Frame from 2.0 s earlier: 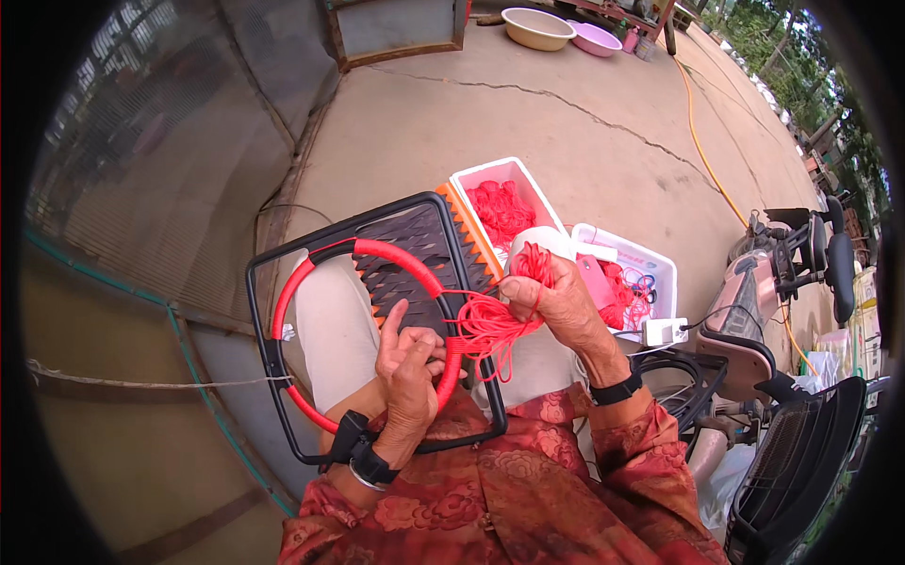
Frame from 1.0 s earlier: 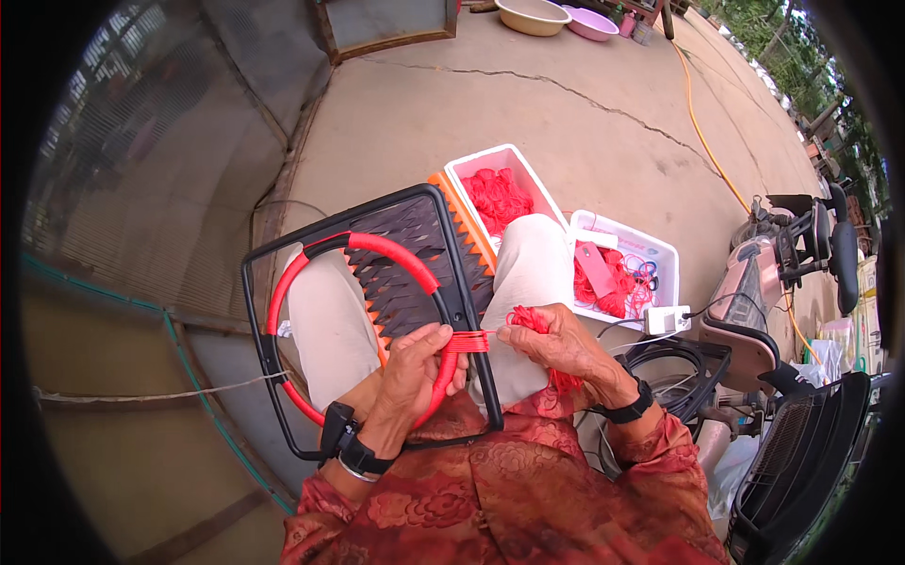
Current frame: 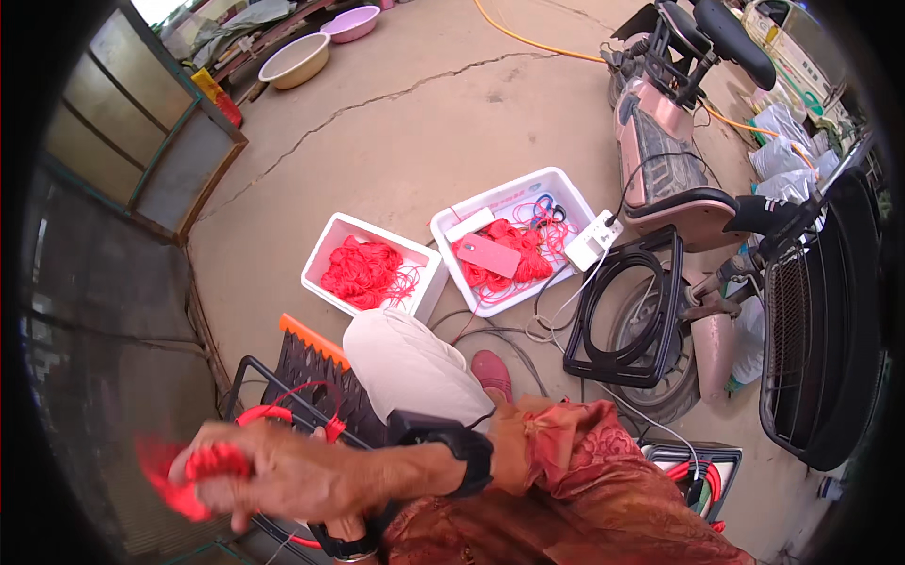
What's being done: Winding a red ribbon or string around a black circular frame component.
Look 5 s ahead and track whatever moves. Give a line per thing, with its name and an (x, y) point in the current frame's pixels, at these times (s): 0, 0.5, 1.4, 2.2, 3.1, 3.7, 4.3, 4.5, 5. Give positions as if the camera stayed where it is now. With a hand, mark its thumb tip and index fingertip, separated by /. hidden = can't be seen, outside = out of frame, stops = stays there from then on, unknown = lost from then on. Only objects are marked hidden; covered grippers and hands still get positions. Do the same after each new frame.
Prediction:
black frame with red-wrapped ring: (290, 452) (303, 466) (303, 487) (301, 487) (313, 480) stops
bundle of red string: (195, 472) (365, 401) (338, 331) (405, 434) (429, 433) (344, 410) (329, 456) (336, 428) (326, 406)
left hand: (312, 433)/(322, 438) (320, 437)/(330, 444) (341, 443)/(352, 451) (354, 459)/(363, 461) (359, 454)/(373, 447) (363, 451)/(377, 449) (358, 451)/(372, 443) (352, 451)/(365, 442) (354, 447)/(363, 432)
right hand: (276, 354)/(270, 355) (369, 393)/(364, 377) (342, 340)/(330, 311) (372, 443)/(382, 442) (404, 444)/(427, 447) (353, 425)/(331, 405) (353, 451)/(333, 447) (344, 447)/(334, 444) (367, 434)/(358, 431)

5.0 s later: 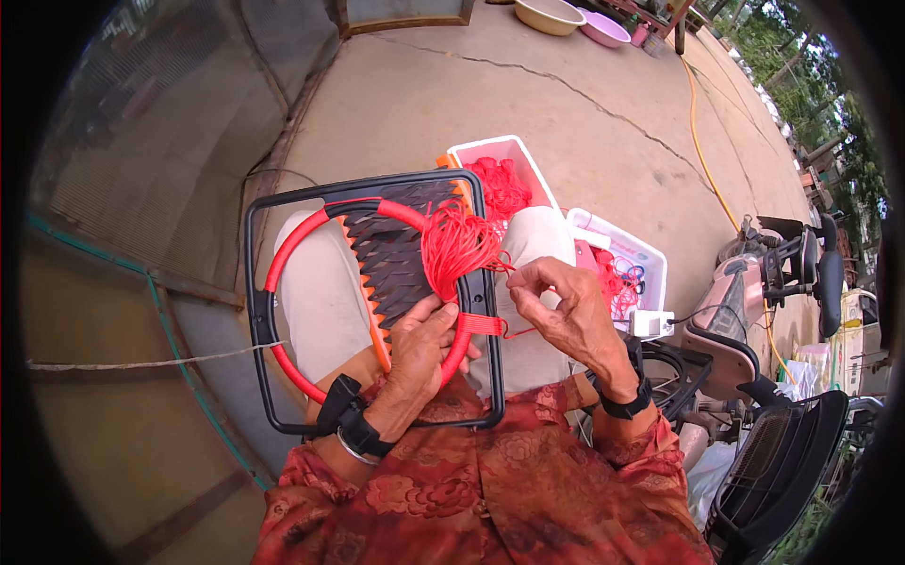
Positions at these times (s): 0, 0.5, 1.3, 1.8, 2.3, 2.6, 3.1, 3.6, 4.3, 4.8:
bundle of red string: (455, 251) (426, 280) (649, 335) (557, 340) (565, 351) (562, 345) (563, 362) (538, 345) (532, 371) (529, 367)
left hand: (449, 305)/(459, 300) (455, 315)/(471, 314) (464, 311)/(476, 308) (466, 309)/(478, 312) (476, 322)/(477, 330) (489, 320)/(497, 326) (511, 343)/(506, 349) (490, 318)/(493, 335) (470, 337)/(473, 350) (474, 333)/(480, 349)
right hand: (517, 298)/(512, 290) (487, 320)/(474, 308) (654, 305)/(650, 304) (528, 327)/(531, 344) (542, 340)/(552, 362) (534, 347)/(548, 360) (544, 349)/(543, 354) (510, 320)/(506, 334) (503, 352)/(497, 366) (505, 346)/(504, 357)

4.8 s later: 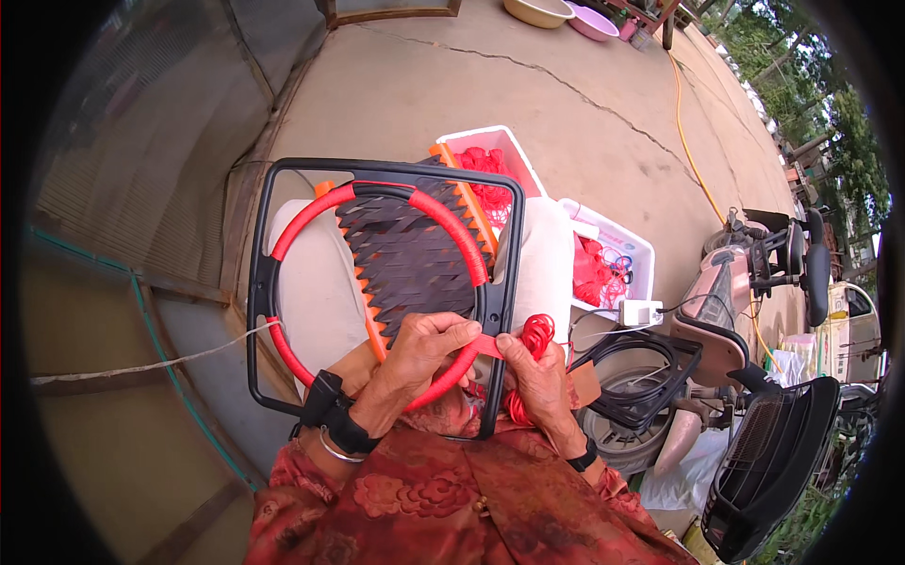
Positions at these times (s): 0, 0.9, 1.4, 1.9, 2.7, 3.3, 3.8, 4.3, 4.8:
black frame with red-wrapped ring: (376, 295) (382, 282) (382, 284) (382, 284) (378, 289) (381, 293) (379, 289) (391, 280) (390, 280)
left hand: (474, 323)/(480, 338) (467, 336)/(470, 343) (466, 336)/(468, 346) (465, 335)/(469, 339) (466, 326)/(466, 332) (466, 335)/(474, 352) (471, 326)/(481, 340) (365, 560)/outside (465, 302)/(465, 310)
right hand: (505, 336)/(504, 347) (502, 328)/(503, 340) (500, 327)/(502, 344) (502, 326)/(502, 343) (498, 329)/(501, 346) (499, 346)/(499, 367) (500, 339)/(497, 355) (502, 333)/(499, 352) (507, 334)/(503, 344)

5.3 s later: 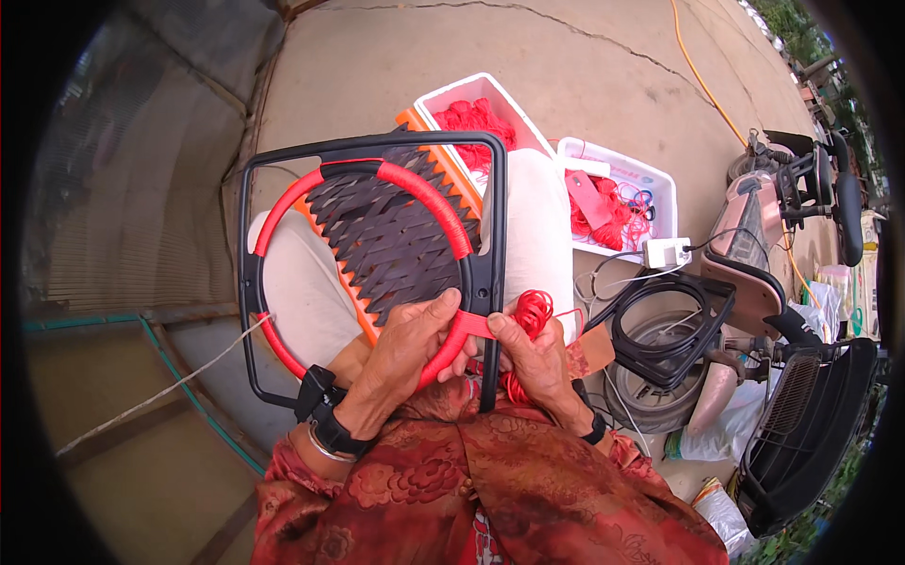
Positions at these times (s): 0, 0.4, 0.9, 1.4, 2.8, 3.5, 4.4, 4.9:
black frame with red-wrapped ring: (366, 271) (357, 282) (350, 274) (336, 268) (215, 274) (335, 262) (327, 274) (332, 278)
bundle of red string: (527, 332) (543, 318) (520, 317) (523, 324) (360, 156) (647, 268) (569, 168) (414, 220)
left hand: (453, 292)/(470, 328) (452, 302)/(465, 324) (449, 297)/(454, 316) (434, 293)/(441, 304) (150, 276)/(216, 253) (450, 267)/(448, 282) (426, 265)/(431, 273) (423, 274)/(429, 272)
right hand: (497, 314)/(497, 328) (518, 297)/(502, 305) (484, 304)/(484, 314) (490, 309)/(499, 334) (276, 289)/(274, 282) (679, 237)/(662, 221) (561, 168)/(549, 146) (402, 236)/(384, 225)

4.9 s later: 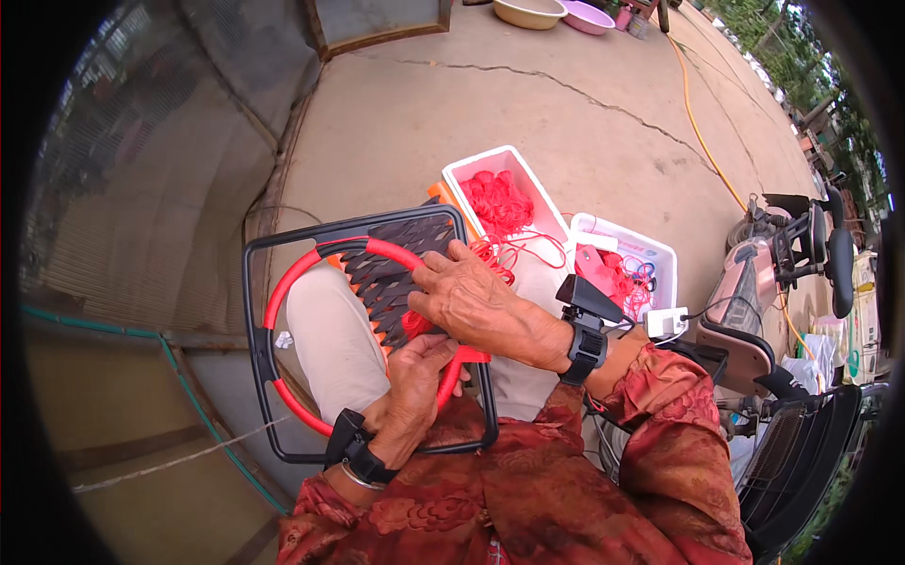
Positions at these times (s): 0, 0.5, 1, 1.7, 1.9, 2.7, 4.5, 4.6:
bundle of red string: (450, 294) (504, 277) (423, 342) (419, 343) (418, 335) (652, 321) (439, 320) (437, 323)
left hand: (451, 341)/(455, 339) (446, 348)/(451, 345) (448, 350)/(456, 341) (444, 353)/(448, 344) (447, 353)/(446, 331) (438, 348)/(446, 330) stops
right hand: (437, 308)/(422, 296) (496, 273)/(502, 257) (469, 343)/(450, 331) (442, 348)/(423, 307) (428, 354)/(427, 323) (643, 326)/(649, 313) (450, 348)/(431, 319) (450, 350)/(432, 323)

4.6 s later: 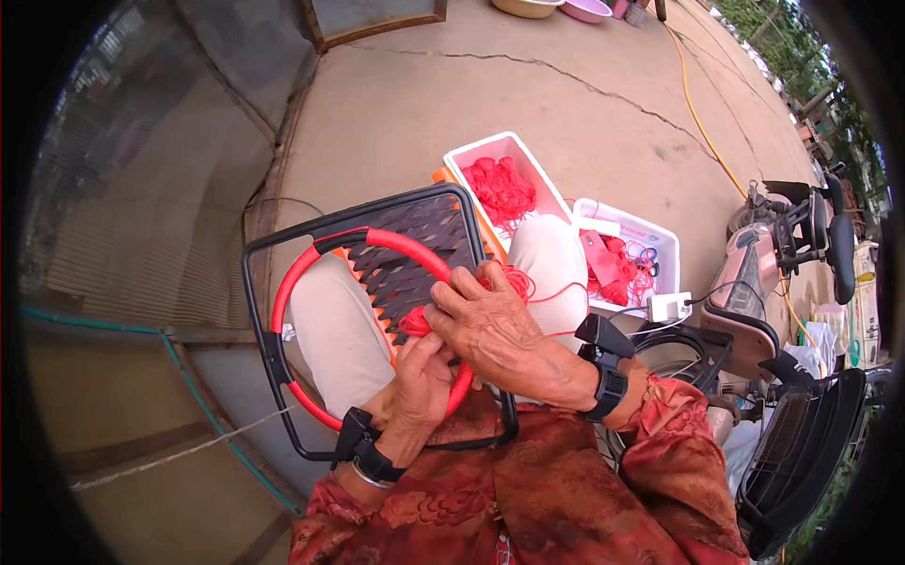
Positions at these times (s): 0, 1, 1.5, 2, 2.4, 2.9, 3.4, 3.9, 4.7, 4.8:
bundle of red string: (447, 307) (439, 306) (569, 327) (669, 322) (546, 320) (501, 340) (529, 359) (621, 287) (477, 280) (462, 294)
left hand: (443, 331)/(455, 317) (441, 334)/(473, 341) (455, 330)/(473, 329) (470, 331)/(477, 335) (463, 326)/(472, 335) (458, 338)/(467, 339) (498, 333)/(504, 348) (498, 340)/(500, 350) (477, 330)/(486, 338) (471, 328)/(480, 332)
right hand: (460, 334)/(441, 306) (481, 340)/(470, 329) (564, 350)/(580, 324) (658, 314)/(656, 303) (539, 314)/(527, 300) (504, 363)/(501, 337) (522, 377)/(521, 363) (613, 285)/(612, 264) (489, 297)/(489, 280) (484, 306)/(479, 294)

